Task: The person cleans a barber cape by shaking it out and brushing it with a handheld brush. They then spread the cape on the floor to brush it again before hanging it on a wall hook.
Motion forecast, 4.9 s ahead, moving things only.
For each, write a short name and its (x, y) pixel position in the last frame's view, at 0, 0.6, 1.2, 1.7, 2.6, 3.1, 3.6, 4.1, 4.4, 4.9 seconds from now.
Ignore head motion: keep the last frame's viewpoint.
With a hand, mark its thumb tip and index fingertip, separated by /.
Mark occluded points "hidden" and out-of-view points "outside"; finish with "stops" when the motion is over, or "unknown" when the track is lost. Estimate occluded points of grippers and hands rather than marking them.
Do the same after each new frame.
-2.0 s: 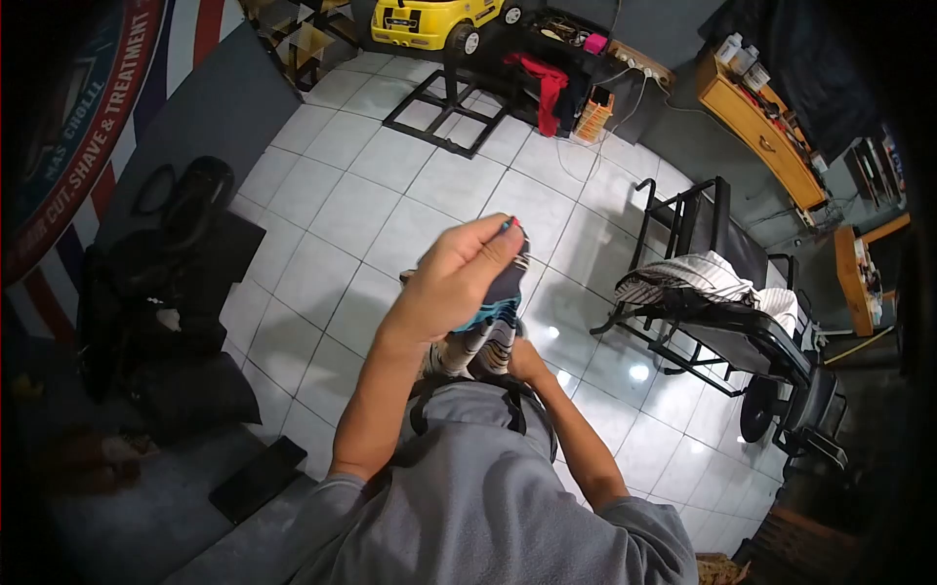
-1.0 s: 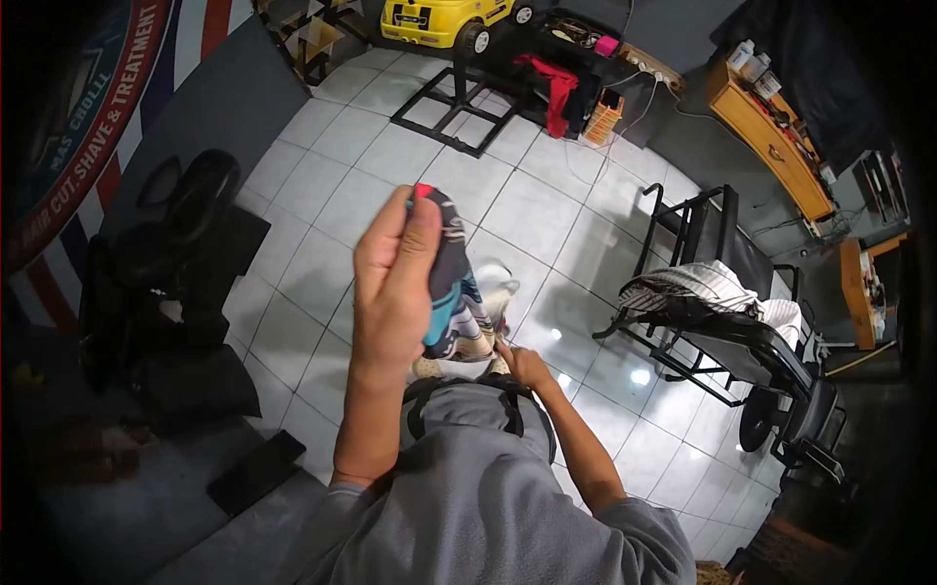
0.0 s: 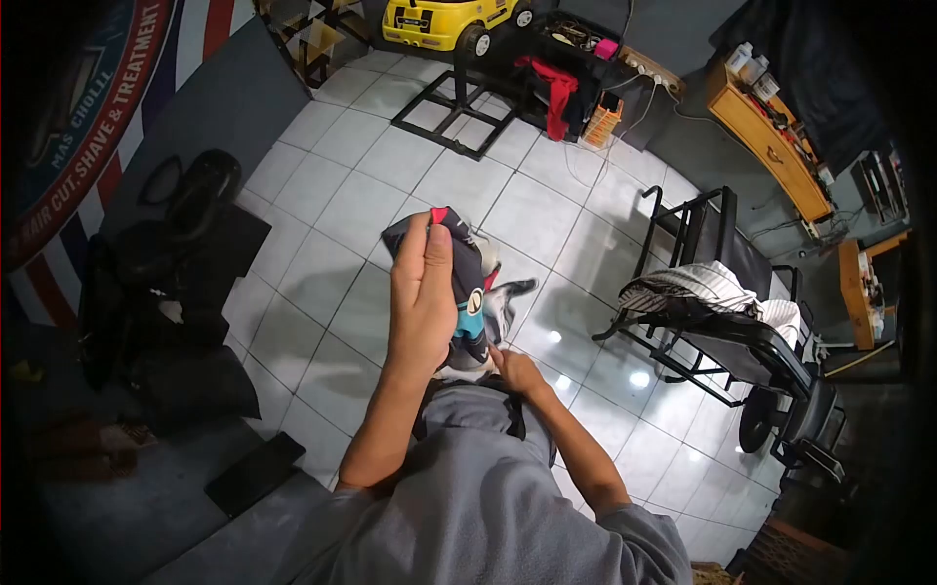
colorful printed barber cape: (468, 300) (482, 317) (432, 313) (457, 309) (457, 290) (435, 293) (411, 301) (434, 274) (405, 264) (435, 268)
wooden hand brush: (556, 283) (554, 290) (497, 368) (530, 269) (537, 308) (465, 322) (520, 327) (509, 352) (502, 366) (532, 238)
left hand: (438, 222)/(459, 233) (460, 241)/(466, 242) (356, 218)/(371, 205) (407, 222)/(418, 222) (403, 203)/(379, 210) (409, 201)/(410, 186) (375, 219)/(372, 202) (402, 216)/(406, 218) (376, 219)/(378, 193) (394, 213)/(398, 224)
right hand: (493, 350)/(502, 360) (563, 324)/(550, 351) (514, 385)/(530, 390) (539, 325)/(522, 343) (544, 337)/(533, 358) (475, 343)/(480, 347) (529, 352)/(529, 366) (462, 339)/(458, 352) (513, 375)/(524, 381) (529, 306)/(507, 331)

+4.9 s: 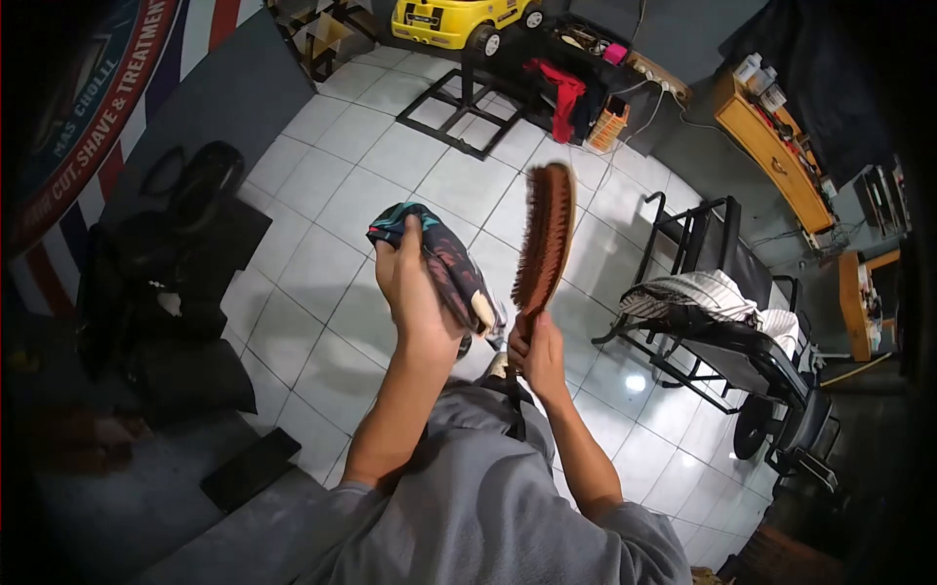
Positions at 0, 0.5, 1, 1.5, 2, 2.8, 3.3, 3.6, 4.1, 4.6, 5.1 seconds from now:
colorful printed barber cape: (451, 275) (415, 270) (417, 304) (447, 310) (501, 316) (472, 274) (465, 290) (458, 267) (449, 298) (509, 277) (453, 249)
wooden hand brush: (545, 246) (478, 352) (496, 262) (542, 224) (596, 212) (496, 364) (533, 243) (536, 304) (537, 357) (559, 257) (514, 342)
left hand: (411, 217)/(414, 228) (365, 207)/(380, 217) (389, 243)/(375, 261) (398, 282)/(382, 271) (459, 300)/(456, 289) (459, 184)/(473, 180) (443, 200)/(442, 198) (443, 159)/(451, 155) (401, 207)/(417, 195) (501, 230)/(526, 217) (485, 268)/(464, 172)
right hand: (540, 313)/(517, 338) (490, 365)/(502, 368) (474, 366)/(488, 320) (492, 308)/(502, 314) (559, 284)/(566, 288) (509, 384)/(520, 390) (540, 299)/(524, 329) (466, 324)/(464, 336) (540, 370)/(545, 382) (529, 339)/(507, 351) (524, 361)/(529, 376)

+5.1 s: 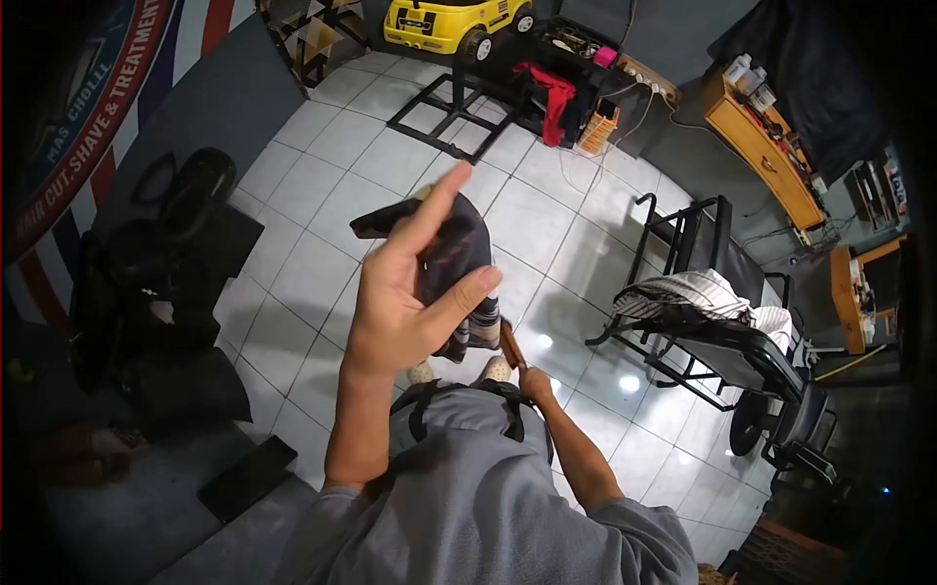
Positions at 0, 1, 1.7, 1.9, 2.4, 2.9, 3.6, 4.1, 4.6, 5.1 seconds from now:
colorful printed barber cape: (458, 252) (436, 279) (469, 228) (446, 273) (418, 297) (459, 257) (445, 268) (412, 255) (431, 271) (420, 273)
wooden hand brush: (509, 345) (501, 373) (486, 371) (481, 371) (528, 325) (525, 302) (514, 240) (495, 368) (504, 277) (471, 339)
left hand: (490, 270)/(468, 175) (382, 306)/(411, 168) (490, 245)/(425, 140) (433, 246)/(344, 131) (382, 236)/(344, 160) (432, 180)/(365, 135) (388, 200)/(324, 172) (358, 195)/(287, 164) (400, 210)/(350, 159) (396, 219)/(363, 137)
right hand: (520, 364)/(525, 378) (514, 390)/(518, 387) (464, 339)/(459, 347) (493, 382)/(500, 382) (530, 347)/(528, 364) (460, 340)/(461, 343) (527, 303)/(510, 324) (499, 382)/(503, 373) (530, 320)/(522, 346) (492, 371)/(485, 353)

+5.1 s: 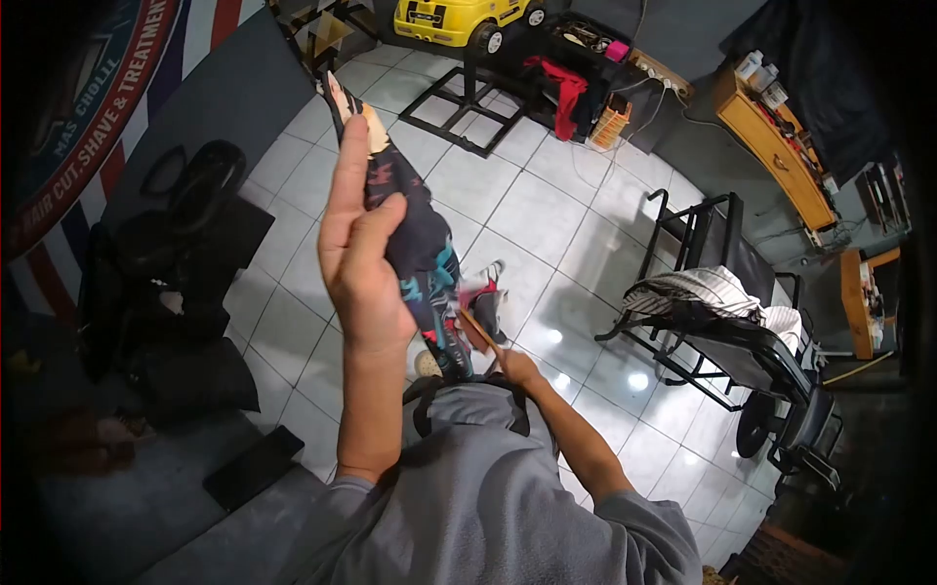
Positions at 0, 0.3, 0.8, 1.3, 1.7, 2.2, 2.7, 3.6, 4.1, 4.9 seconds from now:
colorful printed barber cape: (425, 256) (441, 269) (536, 233) (464, 252) (524, 262) (488, 258) (485, 273) (537, 273) (478, 268) (448, 283)
wooden hand brush: (480, 331) (538, 365) (535, 369) (532, 374) (572, 257) (580, 246) (579, 238) (549, 274) (538, 287) (522, 366)
left hand: (400, 201)/(369, 122) (413, 210)/(395, 132) (551, 263)/(538, 156) (457, 223)/(428, 129) (515, 209)/(468, 150) (469, 229)/(423, 152) (448, 208)/(455, 175) (535, 197)/(550, 213) (450, 184)/(471, 197) (395, 198)/(422, 199)
right hand: (500, 363)/(494, 345) (544, 377)/(549, 386) (513, 293)/(496, 287) (542, 392)/(548, 397) (551, 312)/(546, 316) (520, 310)/(530, 299) (529, 314)/(537, 297) (507, 326)/(506, 320) (547, 324)/(540, 346) (531, 370)/(539, 391)

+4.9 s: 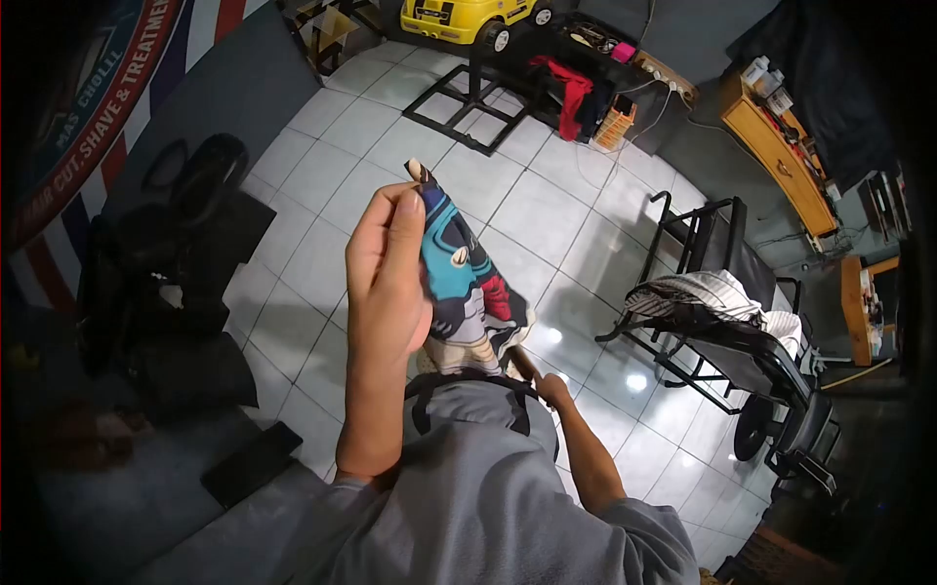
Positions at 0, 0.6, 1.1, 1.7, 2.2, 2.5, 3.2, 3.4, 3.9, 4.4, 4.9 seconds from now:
colorful printed barber cape: (466, 285) (487, 257) (480, 284) (477, 277) (499, 296) (485, 277) (476, 258) (472, 270) (491, 295) (501, 300) (555, 303)
wooden hand brush: (524, 366) (531, 326) (537, 281) (512, 361) (567, 266) (536, 256) (513, 349) (543, 315) (566, 209) (602, 204) (686, 187)
left hand: (413, 196)/(440, 199) (454, 178)/(491, 191) (453, 202)/(492, 201) (435, 193)/(477, 177) (501, 242)/(514, 215) (492, 187)/(480, 183) (456, 142)/(459, 135) (463, 192)/(454, 156) (505, 264)/(483, 206) (505, 278)/(499, 252) (540, 272)/(540, 245)
right hand: (533, 370)/(541, 391) (483, 335)/(474, 343) (553, 322)/(544, 348) (513, 369)/(524, 379) (542, 310)/(542, 327) (534, 313)/(524, 331) (515, 366)/(517, 369) (532, 337)/(539, 348) (519, 289)/(524, 288) (572, 291)/(577, 291) (622, 272)/(628, 280)

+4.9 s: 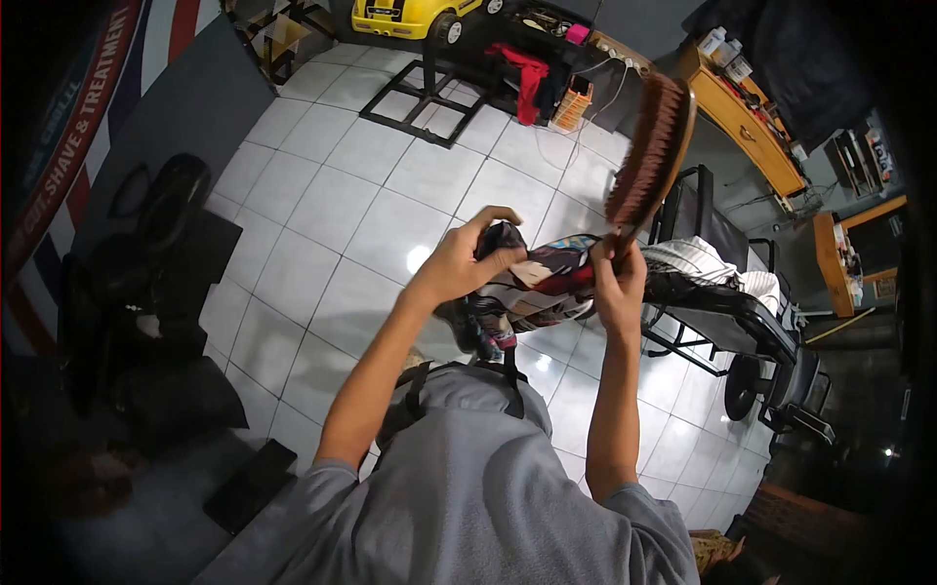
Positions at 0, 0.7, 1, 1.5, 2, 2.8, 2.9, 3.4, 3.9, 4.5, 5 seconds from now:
colorful printed barber cape: (534, 284) (534, 265) (521, 268) (514, 278) (462, 287) (489, 214) (501, 221) (467, 345) (483, 275) (466, 312) (455, 298)
wooden hand brush: (653, 158) (674, 194) (600, 201) (640, 187) (554, 248) (748, 189) (776, 312) (549, 328) (701, 289) (613, 245) (538, 290)
left hand: (516, 255)/(513, 228) (507, 229)/(518, 229) (522, 246)/(526, 235) (496, 247)/(489, 254) (405, 217)/(387, 220) (287, 180)/(288, 149) (317, 231)/(316, 210) (349, 358)/(354, 349) (330, 260)/(306, 226) (339, 277)/(345, 259) (397, 344)/(395, 340)
right hand: (597, 246)/(604, 254) (599, 258)/(610, 254) (527, 280)/(546, 276) (574, 265)/(581, 258) (559, 340)/(584, 305) (694, 242)/(704, 222) (702, 263)/(709, 245) (579, 368)/(573, 357) (651, 292)/(657, 277) (602, 304)/(601, 293) (559, 347)/(557, 336)

